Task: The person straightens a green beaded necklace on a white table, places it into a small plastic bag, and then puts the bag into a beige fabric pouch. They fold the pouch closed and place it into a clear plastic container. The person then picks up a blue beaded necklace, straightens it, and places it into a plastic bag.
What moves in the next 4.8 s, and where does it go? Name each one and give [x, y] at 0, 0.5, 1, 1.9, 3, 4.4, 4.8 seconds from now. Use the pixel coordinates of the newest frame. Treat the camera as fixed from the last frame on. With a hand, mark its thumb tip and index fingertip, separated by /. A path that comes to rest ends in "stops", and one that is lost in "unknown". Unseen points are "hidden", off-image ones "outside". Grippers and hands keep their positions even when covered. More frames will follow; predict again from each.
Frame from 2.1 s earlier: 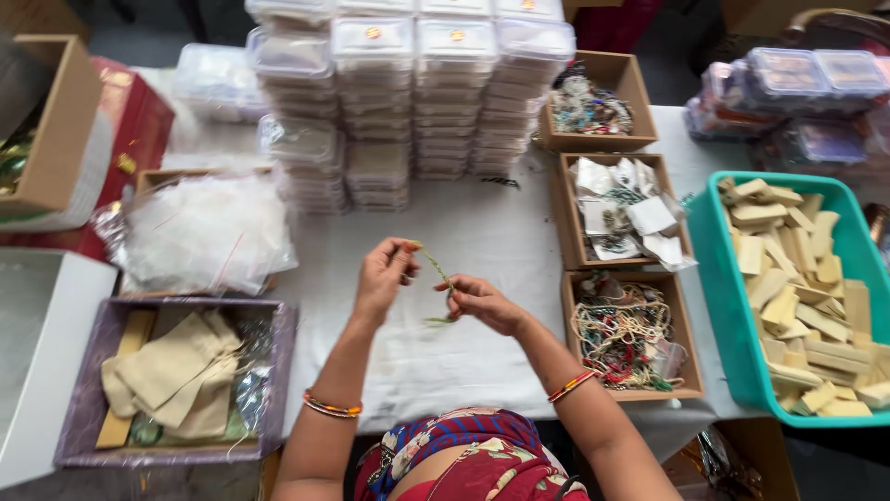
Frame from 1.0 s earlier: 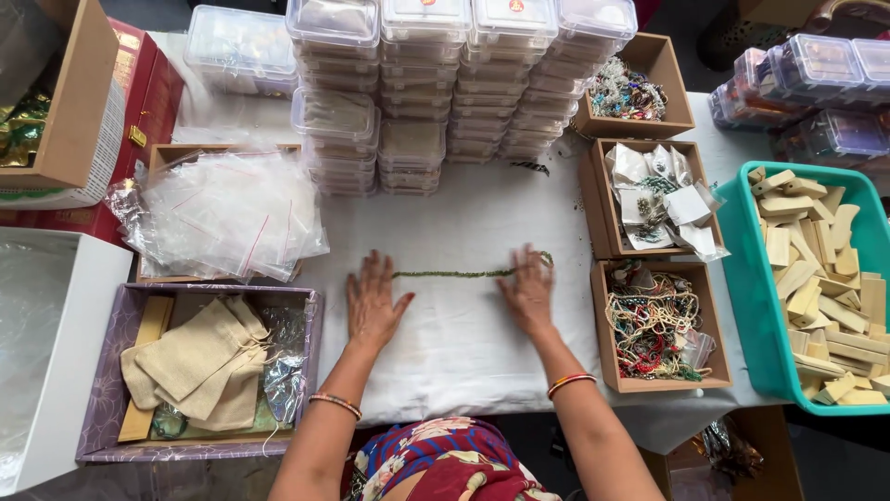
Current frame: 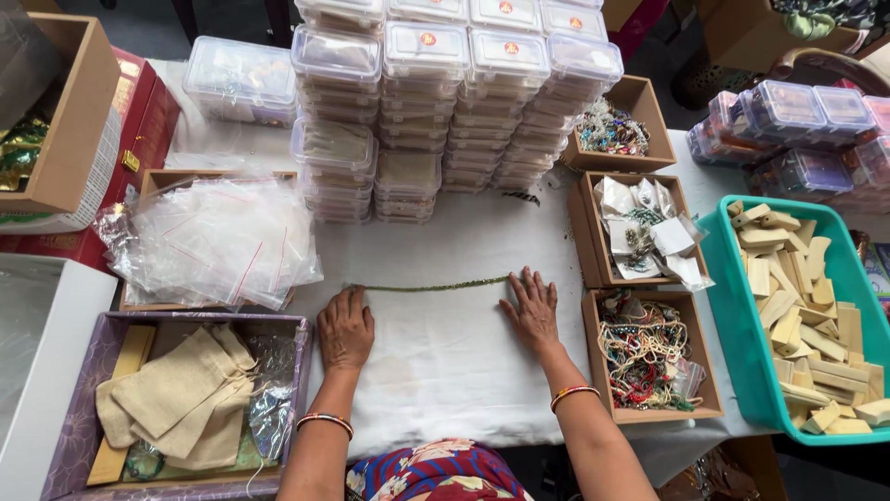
green beaded necklace: [431, 288] [457, 287] [441, 285] [439, 284] [446, 284] stops
left hand: [367, 309]/[360, 289] [385, 318]/[377, 284] [382, 309]/[363, 278] stops
right hand: [501, 302]/[513, 273] [398, 335]/[401, 295] [537, 294]/[528, 284] [513, 311]/[521, 281] [534, 285]/[526, 257] [471, 304]/[476, 270] [455, 287]/[476, 255]

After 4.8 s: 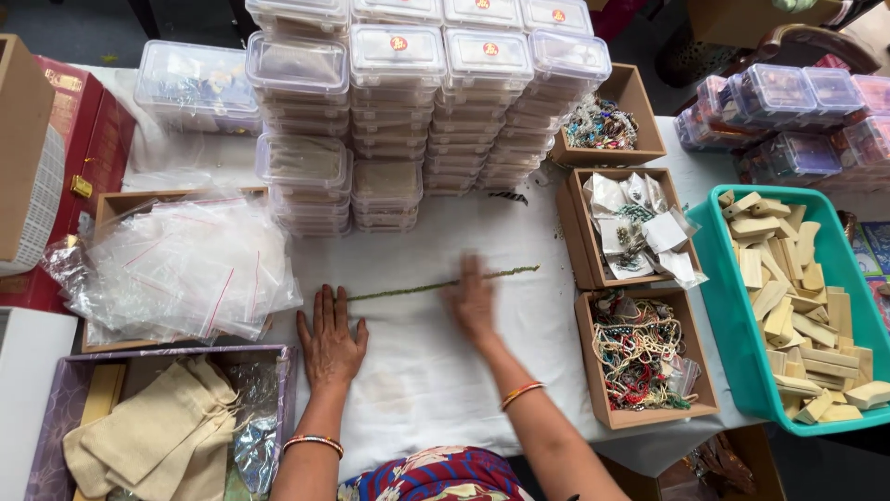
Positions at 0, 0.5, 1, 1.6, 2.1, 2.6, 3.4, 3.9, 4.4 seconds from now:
green beaded necklace: [434, 285] [437, 286] [438, 285] [436, 286] [439, 308] [440, 306] [463, 308] [434, 314] [435, 314]
left hand: [362, 322]/[338, 288] [362, 322]/[343, 288] [361, 322]/[338, 288] [364, 323]/[340, 291] [390, 321]/[360, 286] [365, 334]/[359, 312] [406, 289]/[416, 297] [423, 290]/[430, 306] [416, 296]/[411, 304]
right hand: [442, 288]/[464, 254] [482, 294]/[499, 261] [368, 329]/[377, 284] [511, 293]/[526, 266] [430, 324]/[436, 286] [508, 300]/[525, 274] [426, 298]/[422, 301] [432, 291]/[433, 302] [425, 311]/[427, 309]

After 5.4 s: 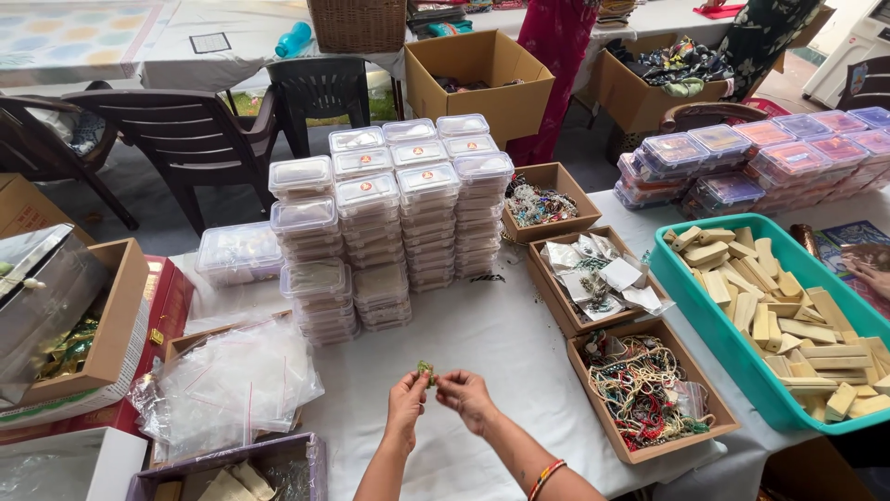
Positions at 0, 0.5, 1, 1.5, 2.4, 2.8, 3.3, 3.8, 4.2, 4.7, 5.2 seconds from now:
green beaded necklace: [426, 372] [431, 382] [426, 377] [431, 369] [430, 383] [447, 368] [437, 384] [444, 390] [427, 341] [440, 367] [444, 371]
left hand: [427, 372]/[434, 375] [433, 387]/[427, 383] [427, 369]/[424, 378] [427, 386]/[412, 387] [445, 384]/[434, 378] [412, 368]/[422, 383] [434, 372]/[441, 384] [429, 360]/[425, 361] [422, 340]/[433, 335] [432, 359]/[439, 370] [437, 363]/[448, 375]
right hand: [440, 378]/[442, 380] [434, 391]/[430, 373] [444, 374]/[439, 374] [456, 349]/[453, 346] [440, 381]/[441, 374] [455, 356]/[455, 359] [437, 377]/[444, 378] [432, 378]/[434, 382] [438, 351]/[433, 362] [449, 351]/[451, 353] [451, 347]/[451, 342]

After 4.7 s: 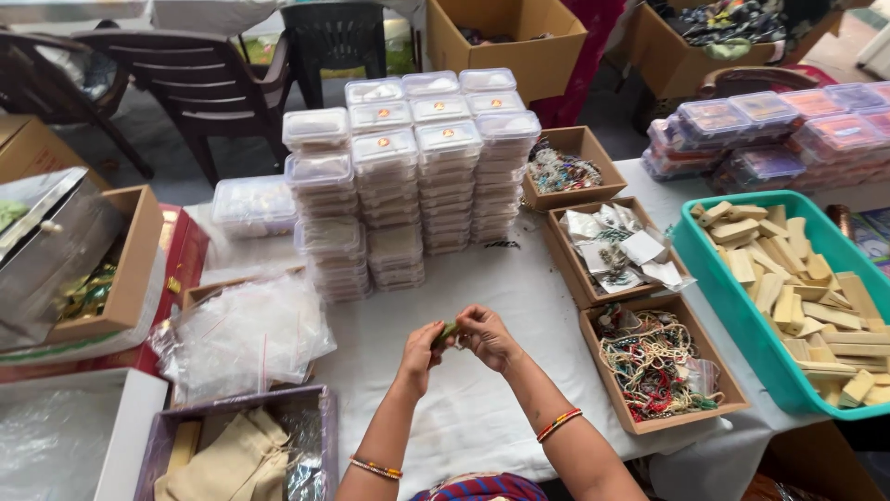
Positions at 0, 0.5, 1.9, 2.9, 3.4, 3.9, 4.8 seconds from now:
green beaded necklace: [448, 333] [452, 336] [435, 338] [443, 341] [458, 352] [450, 360] [463, 357]
left hand: [440, 324]/[447, 335] [446, 328]/[456, 340] [442, 342]/[445, 340] [446, 342]/[442, 333] [452, 342]/[449, 328] [440, 352]/[439, 343] [258, 347]/[255, 335]
right hand: [458, 317]/[460, 319] [460, 313]/[460, 308] [442, 342]/[431, 325] [455, 338]/[444, 330] [462, 338]/[448, 336] [448, 340]/[440, 341] [461, 346]/[456, 342]

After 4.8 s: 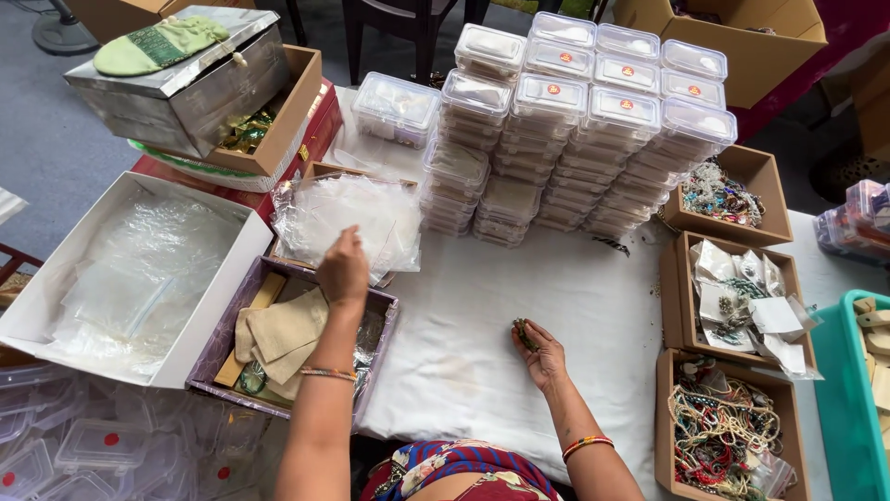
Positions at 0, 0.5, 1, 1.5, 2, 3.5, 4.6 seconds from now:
green beaded necklace: [524, 334] [497, 329] [495, 326] hidden hidden [510, 341] [539, 340]
small clear plastic bag: [356, 234] [470, 289] [483, 307] [514, 319] [530, 331] [510, 340] [535, 341]
left hand: [355, 241]/[356, 229] [489, 312]/[482, 306] [474, 320]/[482, 307] [494, 332]/[511, 317] [522, 332]/[526, 313] [499, 332]/[490, 318] [360, 313]/[351, 306]
right hand: [527, 324]/[523, 318] [496, 311]/[493, 308] [505, 306]/[492, 309] [544, 313]/[525, 311] [541, 344]/[538, 340] [523, 341]/[530, 330] [544, 363]/[536, 350]

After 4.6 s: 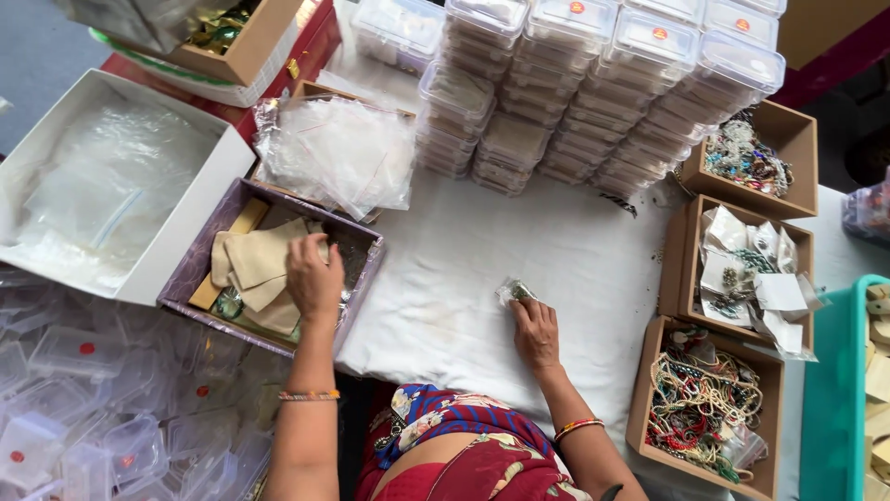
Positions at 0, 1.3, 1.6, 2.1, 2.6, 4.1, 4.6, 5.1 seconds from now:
green beaded necklace: [519, 291] [515, 293] [520, 303] [499, 311] [480, 319] hidden hidden hidden
small clear plastic bag: [515, 292] [510, 296] [517, 301] [473, 305] [480, 316] [476, 311] [480, 304] [479, 297]
beige fabric pouch: [267, 253] [458, 242] [472, 262] stops
left hand: [333, 244]/[325, 237] [447, 273]/[456, 268] [457, 295]/[467, 280] [463, 298]/[476, 278] [463, 304]/[481, 285] [467, 301]/[477, 286] stops
right hand: [520, 314]/[514, 301] [519, 316]/[512, 304] [526, 307]/[524, 299] [492, 315]/[487, 307] [480, 299]/[480, 305] [486, 294]/[499, 289] [485, 306]/[504, 295] [482, 289]/[506, 282]

